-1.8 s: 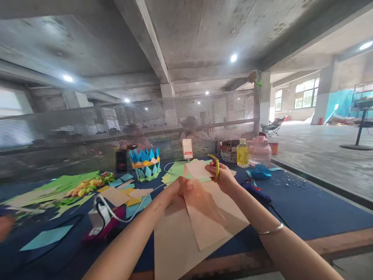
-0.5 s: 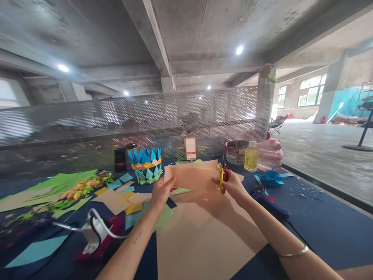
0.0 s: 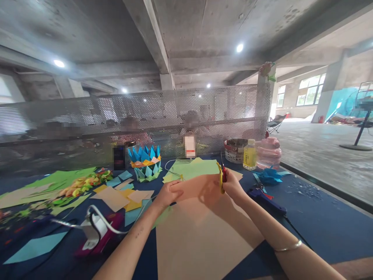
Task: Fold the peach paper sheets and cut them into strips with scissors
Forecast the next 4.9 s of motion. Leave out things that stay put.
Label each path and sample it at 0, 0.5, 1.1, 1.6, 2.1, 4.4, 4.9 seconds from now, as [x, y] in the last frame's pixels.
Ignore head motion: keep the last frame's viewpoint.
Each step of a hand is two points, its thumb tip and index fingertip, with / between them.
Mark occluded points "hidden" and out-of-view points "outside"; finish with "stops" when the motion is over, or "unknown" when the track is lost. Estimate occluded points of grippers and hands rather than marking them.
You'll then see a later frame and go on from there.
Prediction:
red and yellow scissors: [223, 177] [223, 176] [222, 178] [225, 168] [227, 171] [230, 173] [230, 173]
peach paper strip: [197, 187] [190, 183] [191, 187] [192, 185] [184, 171] hidden hidden
stack of large peach paper sheets: [203, 233] [203, 233] [203, 233] [203, 233] [203, 233] [197, 219] [204, 206]
left hand: [185, 191]/[185, 184] [183, 188]/[182, 186] [185, 192]/[183, 191] [181, 191]/[180, 187] [174, 182]/[174, 178] unknown
right hand: [213, 181]/[217, 174] [218, 179]/[219, 175] [221, 180]/[223, 184] [223, 171]/[225, 167] [213, 190]/[215, 181] [210, 182]/[212, 185] [213, 180]/[210, 180]

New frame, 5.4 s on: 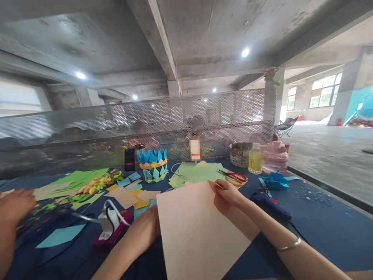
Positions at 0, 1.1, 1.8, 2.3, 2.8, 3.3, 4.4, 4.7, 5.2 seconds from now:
peach paper strip: hidden [205, 200] [203, 192] [203, 191] [203, 188] [204, 174] hidden hidden hidden
stack of large peach paper sheets: [200, 226] [214, 250] [217, 243] [218, 247] [216, 249] [213, 246] [209, 232] stops
left hand: [165, 220]/[177, 211] [168, 238]/[170, 224] [177, 217]/[180, 213] [178, 220]/[181, 214] [176, 216]/[179, 212] [174, 215]/[178, 215] [173, 237]/[176, 212] [174, 236]/[175, 211] [173, 231]/[174, 210]
right hand: [217, 188]/[219, 191] [225, 200]/[224, 203] [217, 184]/[219, 191] [216, 180]/[215, 179] [215, 180]/[211, 183] [217, 175]/[214, 175] [212, 226]/[208, 225] [216, 235]/[208, 231] [217, 240]/[209, 235]

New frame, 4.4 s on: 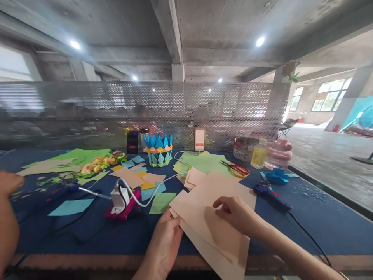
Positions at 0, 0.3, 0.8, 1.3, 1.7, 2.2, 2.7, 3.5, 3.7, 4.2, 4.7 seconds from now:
stack of large peach paper sheets: [216, 215] [216, 215] [216, 216] [209, 204] [210, 172] [205, 178] [214, 206] [214, 218] stops
left hand: [187, 217]/[187, 196] [187, 216]/[185, 195] [185, 212]/[183, 194] [182, 194]/[180, 178] [177, 168]/[176, 155] [173, 190]/[168, 176] [187, 242]/[183, 212] [203, 258]/[220, 239] [200, 258]/[221, 242] stops
right hand: [220, 211]/[214, 210] [224, 219]/[215, 215] [225, 223]/[216, 218] [235, 201]/[234, 197] [235, 195]/[229, 193] [230, 202]/[216, 204] [243, 237]/[238, 211] outside/[257, 246] outside/[257, 250] outside/[254, 229] [250, 279]/[249, 231]

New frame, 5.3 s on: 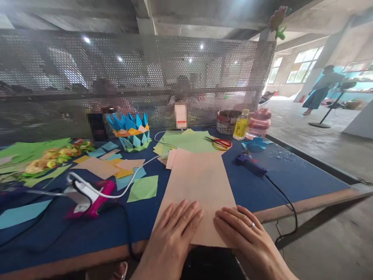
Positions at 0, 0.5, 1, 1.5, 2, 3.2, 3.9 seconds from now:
stack of large peach paper sheets: [197, 194] [195, 194] [197, 193] [195, 185] [196, 188] [203, 215] [203, 215]
left hand: [183, 231]/[204, 211] [182, 235]/[201, 213] [151, 236]/[183, 215] [153, 219]/[171, 212] [157, 213]/[170, 213] [168, 177]/[171, 178] [158, 200]/[176, 191]
right hand: [229, 235]/[214, 223] [233, 232]/[215, 221] [238, 221]/[219, 216] [236, 207]/[222, 206] [233, 205]/[223, 205] [219, 173]/[217, 173] [226, 184]/[215, 182]

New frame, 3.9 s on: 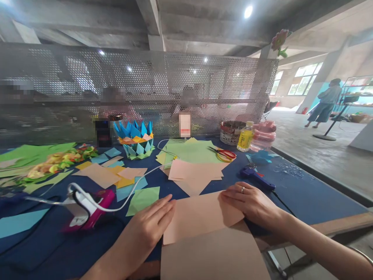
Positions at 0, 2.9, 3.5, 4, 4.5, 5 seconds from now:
stack of large peach paper sheets: [207, 237] hidden [200, 204] [208, 214] [211, 231] [208, 234]

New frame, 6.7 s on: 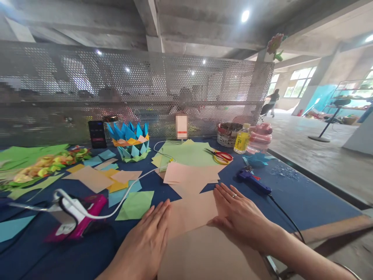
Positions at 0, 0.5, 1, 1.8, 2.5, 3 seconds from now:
peach paper strip: [192, 174] [192, 174] [192, 174] [192, 174] [192, 173] [200, 169]
stack of large peach paper sheets: [201, 240] [201, 237] [202, 240] [200, 228] [193, 216] [196, 220]
left hand: [160, 234]/[173, 212] [157, 236]/[172, 214] [158, 238]/[167, 215] [162, 190]/[165, 186] [172, 182]/[174, 187] [171, 200]/[172, 184]
right hand: [210, 221]/[212, 190] [179, 259]/[179, 201] [211, 232]/[214, 191] [211, 192]/[215, 192] [210, 177]/[208, 182] [220, 163]/[220, 166]

